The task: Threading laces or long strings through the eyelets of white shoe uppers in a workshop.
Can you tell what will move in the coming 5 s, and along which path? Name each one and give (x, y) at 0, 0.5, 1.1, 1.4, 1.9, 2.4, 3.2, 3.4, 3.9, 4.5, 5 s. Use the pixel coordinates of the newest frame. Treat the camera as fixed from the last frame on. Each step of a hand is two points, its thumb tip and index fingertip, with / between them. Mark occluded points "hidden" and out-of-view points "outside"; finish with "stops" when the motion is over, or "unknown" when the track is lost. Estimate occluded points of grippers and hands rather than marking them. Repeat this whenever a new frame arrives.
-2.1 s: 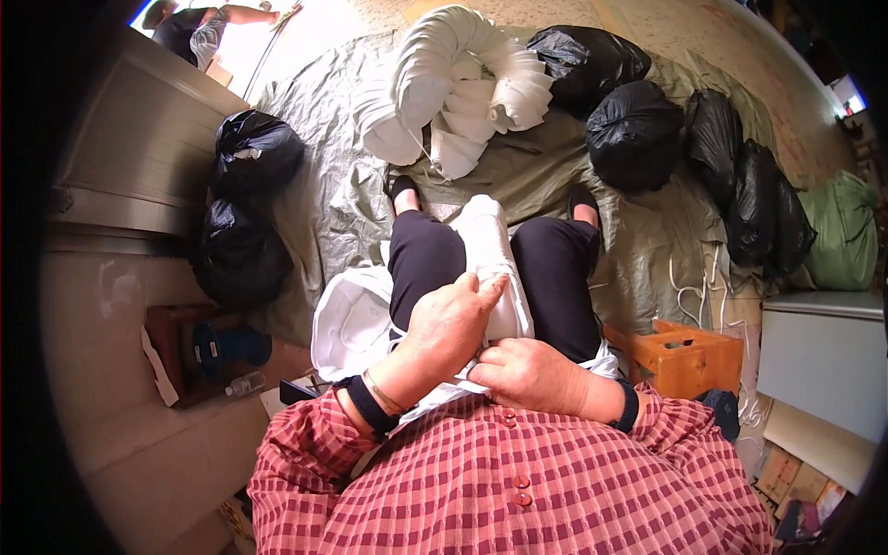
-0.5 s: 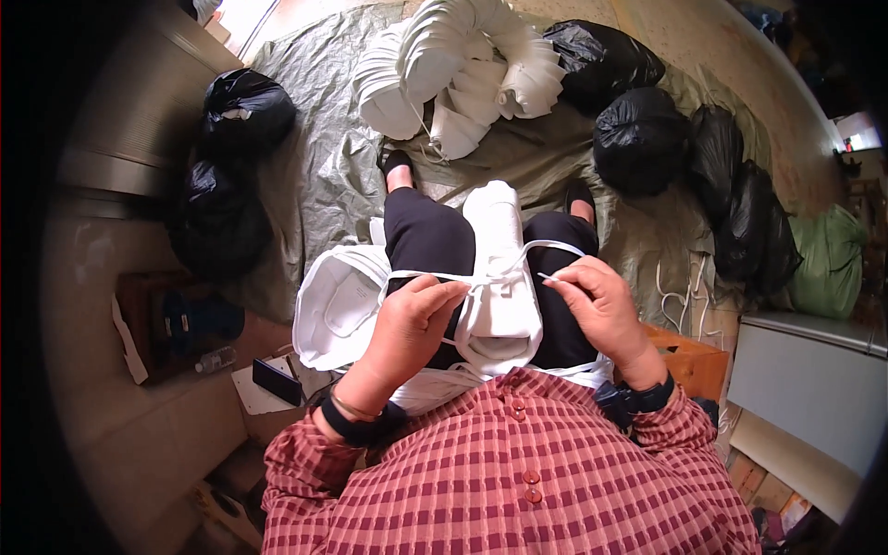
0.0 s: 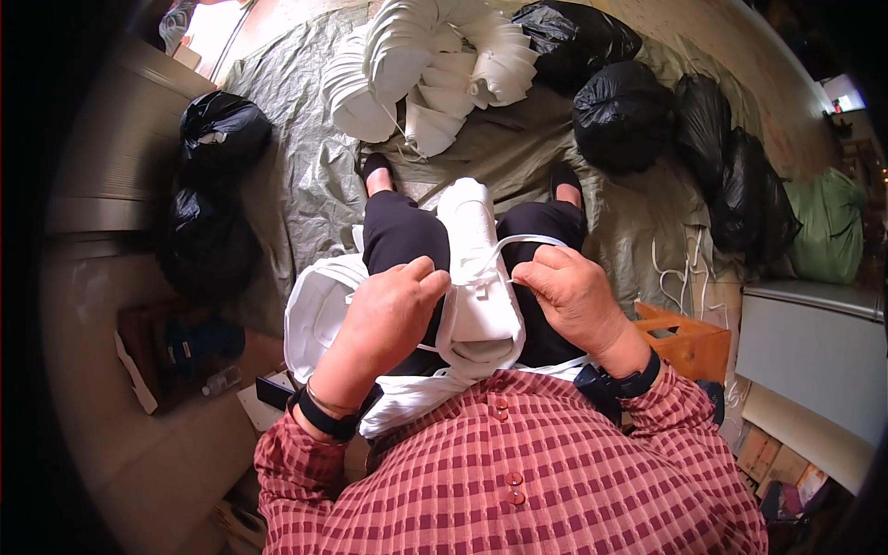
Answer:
white shoe upper: (479, 282) (478, 283) (479, 269) (478, 261) (477, 244) (476, 268) (470, 269) (468, 267) (471, 267) (475, 257) (490, 280)
white shoelace: (493, 261) (484, 268) (482, 270) (489, 256) (497, 240) (489, 252) (504, 251) (502, 250) (501, 251) (497, 253) (515, 258)
left hand: (434, 293)/(437, 288) (452, 297)/(441, 284) (455, 310)/(460, 296) (456, 289)/(457, 284) (480, 301)/(484, 284) (450, 308)/(451, 300) (451, 306)/(457, 295) (450, 305)/(455, 292) (463, 300)/(468, 290) (470, 298)/(472, 294) (492, 284)/(493, 274)
right hand: (530, 279)/(523, 271) (504, 309)/(521, 273) (510, 306)/(506, 294) (501, 292)/(502, 290) (500, 294)/(501, 282) (568, 266)/(550, 266) (495, 304)/(497, 283) (498, 302)/(499, 280) (503, 300)/(501, 278) (493, 302)/(495, 293) (528, 298)/(519, 284)

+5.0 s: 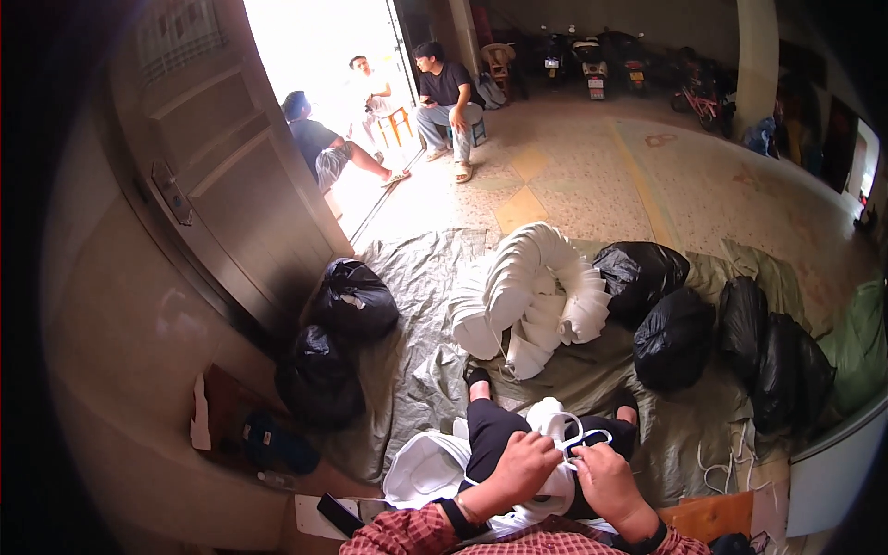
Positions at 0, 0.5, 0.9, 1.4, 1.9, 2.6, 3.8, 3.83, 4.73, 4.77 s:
white shoe upper: (554, 458) (543, 448) (543, 449) (546, 446) (543, 440) (543, 454) (549, 448) (550, 448) (545, 455) (546, 456)
white shoelace: (572, 441) (550, 421) (528, 419) (558, 446) (557, 439) (544, 452) (562, 455) (563, 455) (563, 438) (567, 438)
left hand: (554, 459)/(556, 452) (518, 162)/(524, 173) (507, 317)/(507, 314) (531, 469)/(534, 457) (531, 464)/(532, 457) (513, 450)/(513, 444) (537, 460)/(535, 452) (537, 460)/(535, 452) (527, 470)/(517, 471) (522, 467)/(516, 466)
right hand: (577, 465)/(572, 456) (563, 461)/(563, 457) (563, 462)/(560, 457) (557, 461)/(556, 459) (553, 458)/(556, 454) (545, 458)/(557, 453) (605, 440)/(591, 445) (605, 440)/(591, 446) (577, 389)/(565, 391) (576, 396)/(571, 395)

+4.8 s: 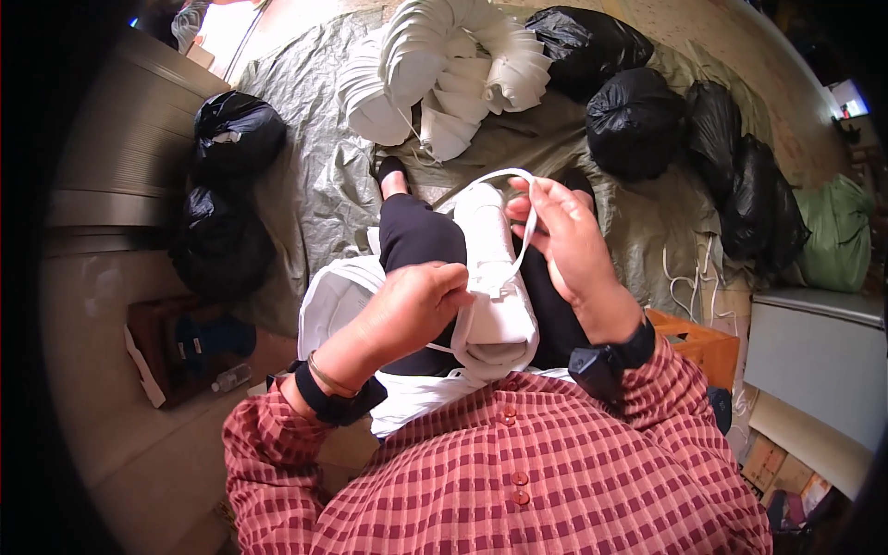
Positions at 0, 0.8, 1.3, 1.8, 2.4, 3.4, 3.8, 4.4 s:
white shoelace: (520, 257) (483, 292) (489, 289) (485, 292) (492, 287) stops
left hand: (461, 304)/(451, 305) (473, 279)/(462, 320) (434, 323)/(449, 298) (429, 292)/(433, 272) (263, 294)/(270, 286) (450, 303)/(452, 298) (461, 302)/(455, 301) (463, 306)/(456, 306)
right hand: (529, 190)/(519, 187) (514, 300)/(517, 283) (516, 278)/(524, 288) (580, 271)/(562, 283) (731, 244)/(728, 241) (545, 296)/(542, 287) (541, 305)/(539, 297) (530, 300)/(532, 291)

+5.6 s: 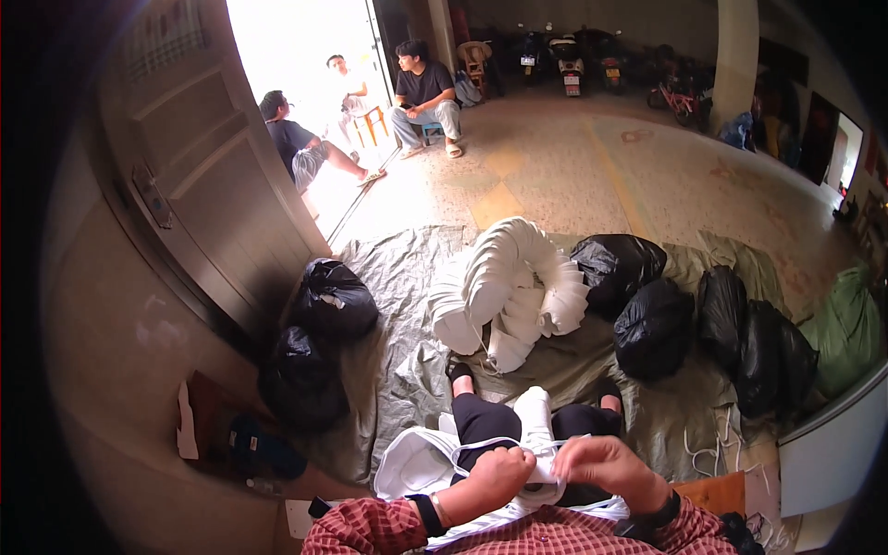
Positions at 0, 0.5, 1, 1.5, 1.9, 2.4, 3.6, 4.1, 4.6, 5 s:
white shoe upper: (538, 444) (542, 423) (542, 423) (536, 440) (534, 442) (536, 439) (534, 436) (536, 446) stops
white shoelace: (527, 447) (541, 443) (534, 444) (511, 480) (505, 438) (532, 496) (567, 510) (588, 437) (533, 454) (535, 456)
left hand: (515, 474)/(520, 460) (538, 449)/(538, 444) (537, 456)/(543, 448) outside (467, 410)/(469, 406) (541, 492)/(557, 469) (567, 499)/(574, 481) (558, 478)/(554, 479) (346, 390)/(356, 396) (500, 472)/(504, 466)
right hand: (567, 481)/(564, 482) (556, 441)/(545, 431) (548, 451)/(551, 427) (534, 482)/(530, 430) (547, 483)/(545, 481) (545, 501)/(540, 491) (545, 483)/(536, 461) (616, 418)/(608, 431) (703, 388)/(694, 387) (587, 457)/(585, 452)

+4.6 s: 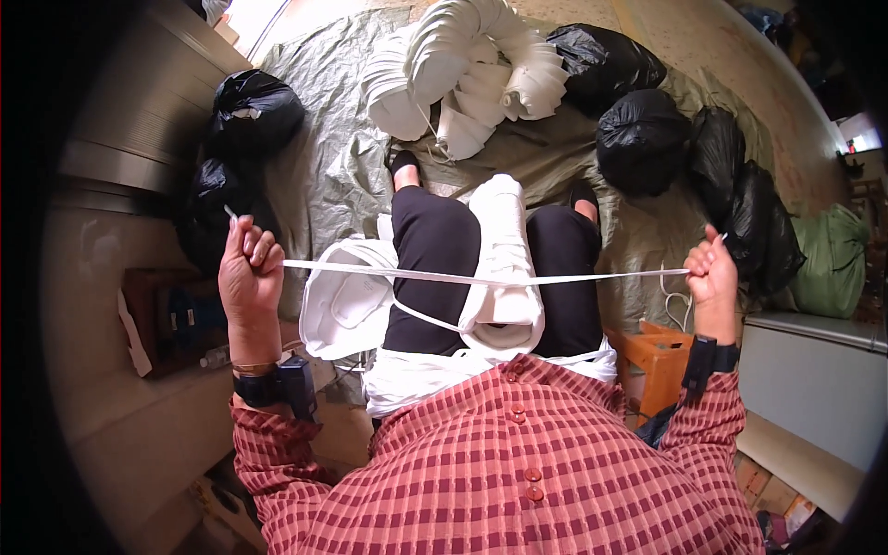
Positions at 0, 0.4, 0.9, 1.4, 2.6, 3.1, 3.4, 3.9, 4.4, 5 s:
white shoelace: (499, 282) (502, 285) (511, 290) (507, 285) (526, 291) (503, 283) (502, 286) (474, 427) (488, 336) (501, 339)
left hand: (239, 220)/(252, 225) (453, 307)/(459, 297) (474, 292)/(459, 296) (477, 296)/(464, 303) (505, 304)/(501, 301) (495, 283)/(496, 280) (502, 292)/(505, 290) outside (482, 290)/(475, 277) (482, 325)/(494, 296)
right hand: (712, 235)/(702, 230) (576, 294)/(573, 286) (549, 297)/(550, 292) (545, 306)/(537, 295) (552, 284)/(548, 282) (513, 289)/(517, 275) (512, 301)/(523, 271) (499, 314)/(495, 228) (505, 381)/(501, 371) (517, 402)/(526, 389)

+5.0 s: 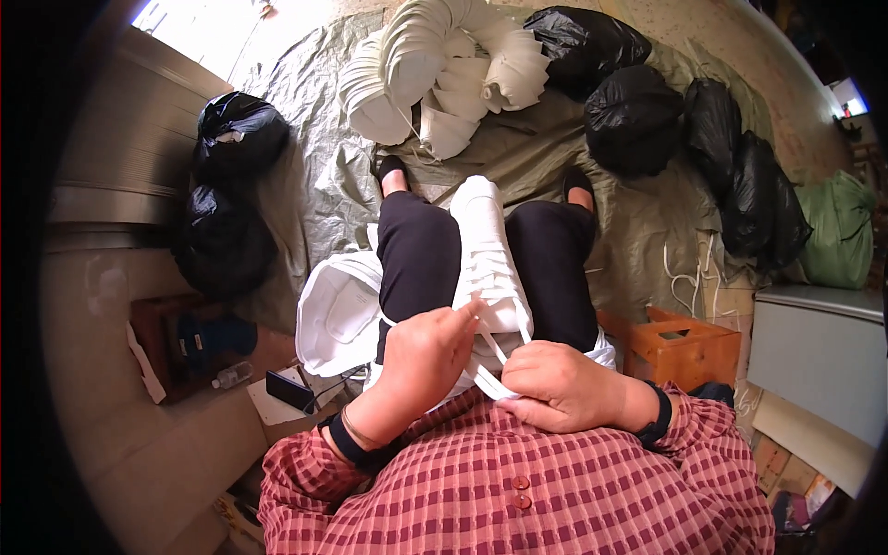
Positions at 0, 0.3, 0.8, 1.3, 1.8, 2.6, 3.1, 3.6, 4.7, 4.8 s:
white shoelace: (488, 347) (488, 357) (485, 353) (545, 330) (529, 284) (510, 293) (494, 300) (492, 300) (507, 283) (509, 280)
left hand: (470, 333)/(479, 303) (481, 316)/(472, 313) (484, 296)/(472, 303) (430, 304)/(433, 303) (346, 288)/(362, 303) (431, 330)/(440, 316) (439, 320)/(445, 316) (442, 318)/(444, 316) (465, 314)/(453, 313) (466, 314)/(458, 311)
right hand: (508, 411)/(517, 396) (503, 411)/(506, 400) (508, 410)/(511, 398) (630, 352)/(597, 367) (753, 167)/(739, 152) (554, 310)/(551, 298) (543, 320)/(532, 305) (532, 326)/(526, 309) (516, 326)/(512, 311) (512, 323)/(510, 305)

